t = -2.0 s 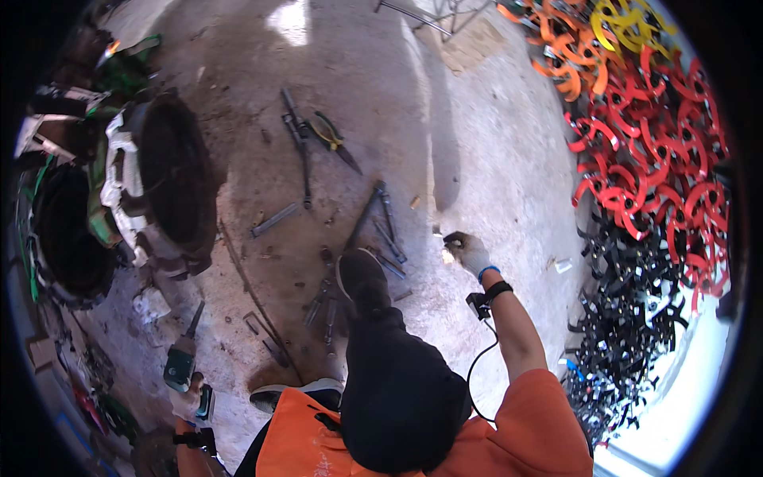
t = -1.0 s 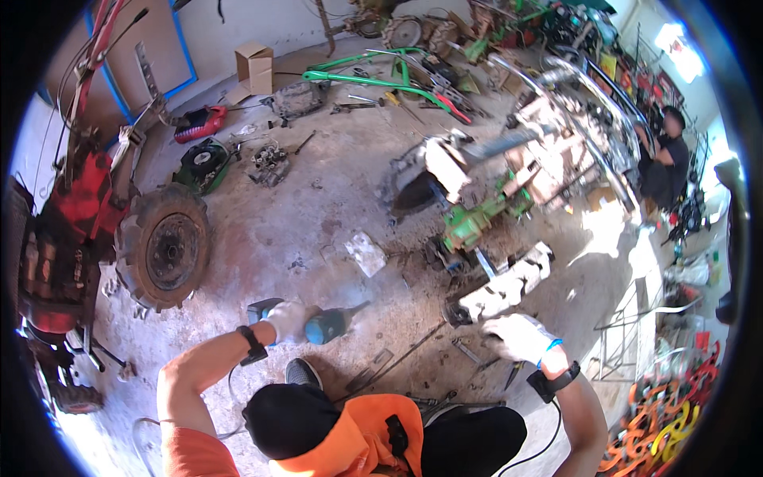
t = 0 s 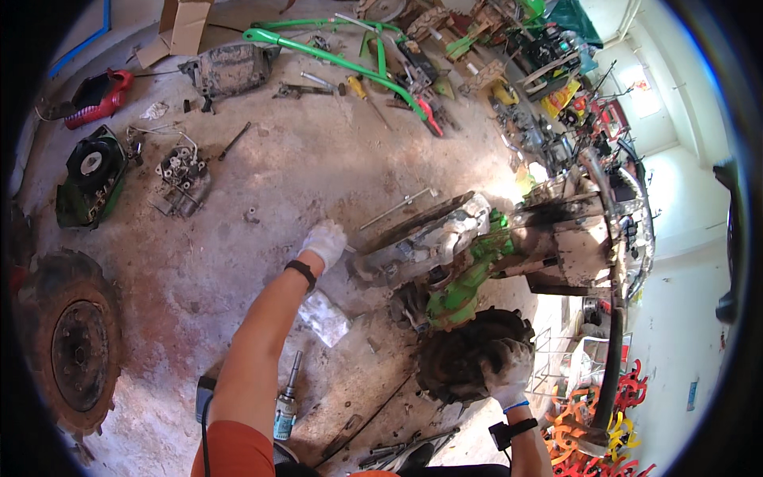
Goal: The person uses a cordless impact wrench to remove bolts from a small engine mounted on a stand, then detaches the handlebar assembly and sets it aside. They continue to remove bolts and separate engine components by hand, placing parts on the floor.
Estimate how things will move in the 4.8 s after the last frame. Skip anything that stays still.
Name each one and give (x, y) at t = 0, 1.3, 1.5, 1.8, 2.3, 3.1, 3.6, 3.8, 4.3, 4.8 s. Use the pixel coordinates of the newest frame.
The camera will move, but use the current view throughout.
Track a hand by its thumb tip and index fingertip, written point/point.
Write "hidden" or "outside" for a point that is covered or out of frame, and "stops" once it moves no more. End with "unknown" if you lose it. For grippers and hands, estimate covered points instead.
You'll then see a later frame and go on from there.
teal cordless impact wrench: (284, 415) (284, 415) (284, 415) (284, 415) (284, 415) (284, 415) (284, 415) (284, 415) (284, 415) (249, 397)
silver open-end spanner: (349, 249) (521, 374) (545, 376) (579, 367) (574, 327) hidden hidden hidden hidden hidden
black tubular handlebar frame with spring stand: (614, 227) (614, 227) (614, 227) (614, 227) (614, 227) (599, 233) (607, 246) (609, 247) (616, 256) (616, 256)
left hand: (338, 239)/(337, 237) (389, 394)/(383, 381) (477, 399)/(474, 388) (551, 377)/(543, 380) (626, 347)/(627, 322) (604, 337)/(610, 296) (595, 341)/(613, 294) (585, 335)/(613, 290) (535, 393)/(574, 373) (246, 398)/(237, 373)
right hand: (484, 362)/(496, 344) (518, 366)/(511, 349) (537, 372)/(535, 352) (560, 367)/(587, 339) (569, 329)/(565, 317) (574, 285)/(577, 268) (577, 286)/(581, 271) (581, 284)/(578, 270) (572, 276)/(566, 261) (564, 277)/(562, 261)

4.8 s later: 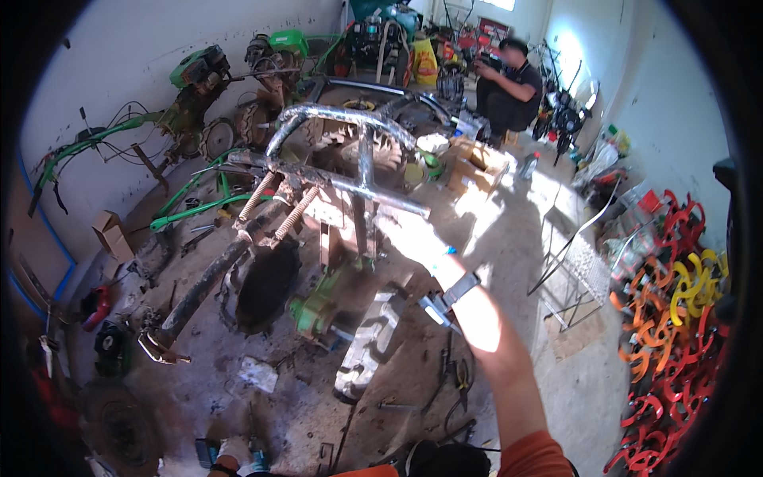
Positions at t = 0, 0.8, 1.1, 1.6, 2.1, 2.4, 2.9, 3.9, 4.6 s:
teal cordless impact wrench: (256, 457) (249, 457) (254, 456) (255, 458) (255, 444) (286, 393) (321, 309) (313, 319) (317, 332)
left hand: (253, 458)/(244, 442) (221, 458)/(220, 448) (211, 452)/(201, 435) (244, 464)/(240, 450) (271, 421)/(268, 404) (305, 378)/(301, 352) (319, 332)/(327, 314) (313, 328)/(327, 316) (328, 349)/(325, 327)
right hand: (379, 223)/(381, 210) (374, 222)/(362, 212) (368, 227)/(360, 220) (368, 223)/(366, 209) (373, 222)/(383, 205) (371, 223)/(381, 206) (374, 225)/(378, 209) (371, 228)/(375, 208) (379, 224)/(382, 214)

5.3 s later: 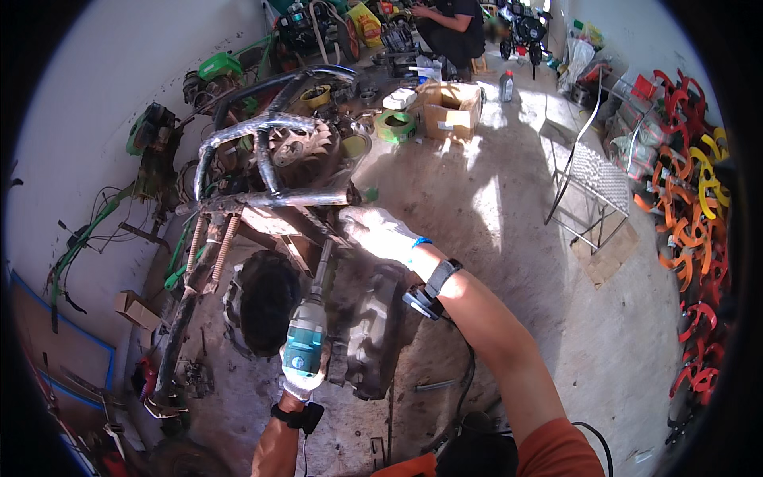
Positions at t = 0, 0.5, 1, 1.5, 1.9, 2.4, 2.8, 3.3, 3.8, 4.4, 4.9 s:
teal cordless impact wrench: (305, 340) (284, 356) (277, 357) (279, 354) (277, 357) (277, 357) (268, 361) (278, 362) (289, 356) (307, 335) (312, 335)
silver open-end spanner: hidden hidden (343, 212) (335, 216) (335, 216) (334, 217) (332, 219) (328, 222) hidden hidden hidden
left hand: (299, 352)/(315, 331) (260, 356)/(297, 344) (258, 357)/(291, 344) (261, 356)/(291, 344) (263, 359)/(290, 346) (269, 364)/(291, 349) (270, 367)/(287, 352) (277, 368)/(290, 352) (291, 367)/(297, 350) (294, 328)/(289, 307) (307, 333)/(292, 320)
right hand: (349, 226)/(343, 215) (344, 222)/(339, 211) (339, 219)/(334, 206) (338, 219)/(333, 215) (341, 219)/(334, 216) (343, 228)/(333, 219) (335, 223)/(327, 217) (333, 225)/(324, 220) (342, 221)/(334, 215) (348, 222)/(345, 214) (350, 218)/(351, 210)

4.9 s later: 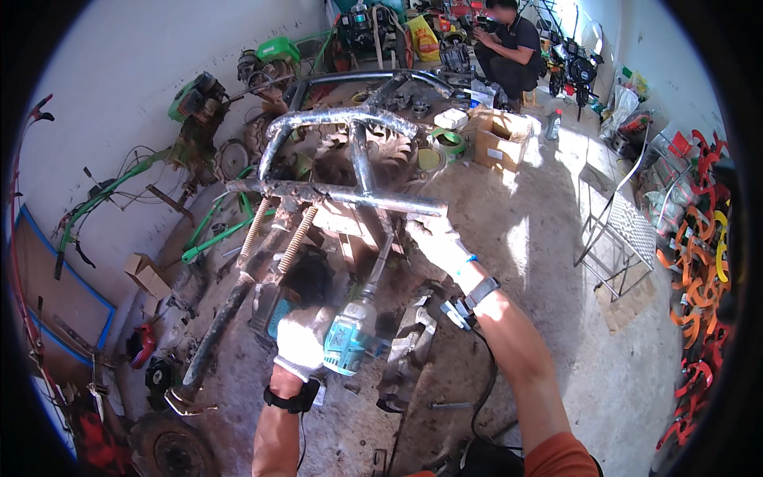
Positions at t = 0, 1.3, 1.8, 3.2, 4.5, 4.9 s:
teal cordless impact wrench: (349, 339) (364, 353) (353, 365) (258, 445) (143, 250) (190, 176)
silver open-end spanner: hidden hidden hidden (447, 359) (293, 398) (250, 335)
left hand: (344, 336)/(331, 321) (380, 388)/(363, 360) (379, 391)/(362, 362) (267, 459)/(281, 445) (168, 300)/(181, 294) (176, 240)/(202, 238)
right hand: (407, 228)/(408, 221) (404, 223)/(399, 219) (428, 256)/(424, 250) (440, 372)/(440, 365) (300, 365)/(321, 369) (208, 268)/(243, 271)

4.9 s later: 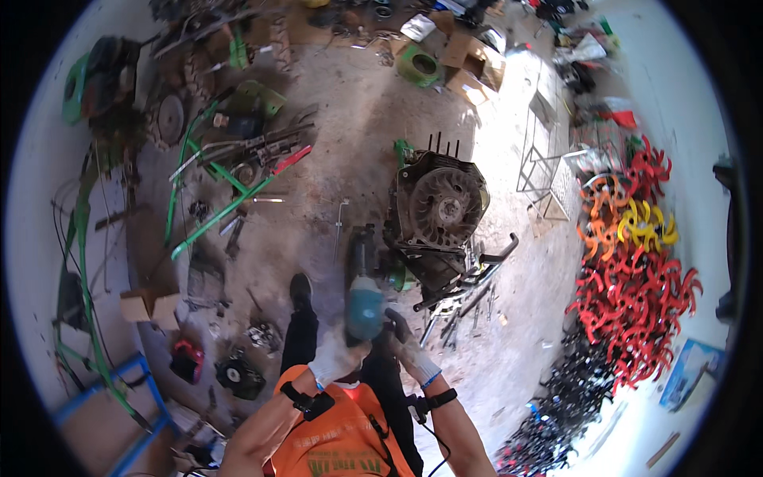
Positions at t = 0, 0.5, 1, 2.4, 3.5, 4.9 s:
teal cordless impact wrench: (364, 310) (380, 358) (346, 368) (341, 367) (344, 358) (344, 358)
silver open-end spanner: (390, 333) (348, 314) (299, 288) hidden hidden hidden
black tubular handlebar frame with spring stand: (471, 277) (471, 277) (471, 277) (471, 277) (464, 294) (442, 278)
left hand: (371, 344)/(361, 319) (363, 384)/(363, 356) (312, 351)/(331, 339) (382, 222)/(386, 218) (377, 227)/(385, 225) (383, 224)/(391, 223)
right hand: (385, 334)/(387, 313) (351, 360)/(355, 350) (340, 349)/(336, 338) (333, 360)/(338, 367) (439, 334)/(439, 313) (410, 274)/(410, 272)

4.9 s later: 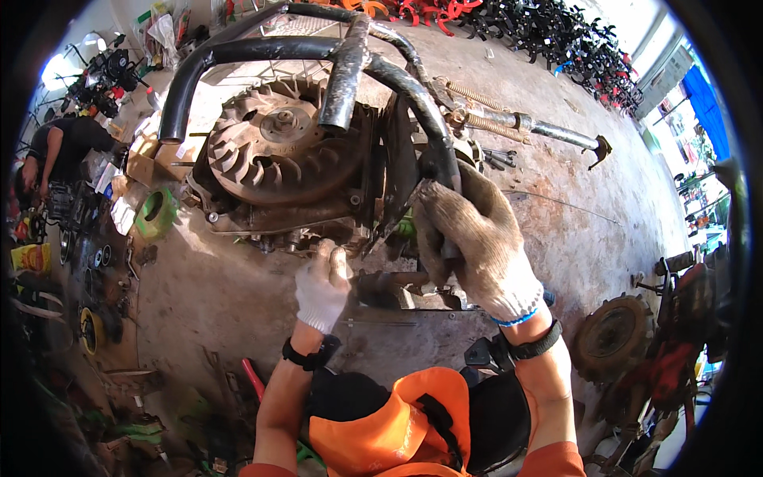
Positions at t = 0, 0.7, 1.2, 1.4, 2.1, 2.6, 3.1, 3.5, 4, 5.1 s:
black tubular handlebar frame with spring stand: (432, 113) (397, 109) (394, 110) (395, 110) (417, 100) (421, 98) (422, 94) (433, 98) (424, 95) (455, 111)
left hand: (340, 257)/(337, 243) (343, 190)/(376, 100) (227, 79)/(243, 56) (233, 83)/(239, 55) (244, 56)/(259, 40) (243, 64)/(261, 46) (242, 71)/(265, 50) (283, 43)/(287, 36) (297, 45)/(294, 52) (335, 284)/(333, 256)
right hand: (428, 186)/(422, 192) (379, 177)/(385, 174) (425, 192)/(396, 176) (391, 256)/(388, 245) (371, 244)/(369, 251) (378, 236)/(374, 248) (386, 242)/(380, 256) (382, 244)/(375, 250) (380, 256)/(385, 242) (375, 256)/(382, 244)

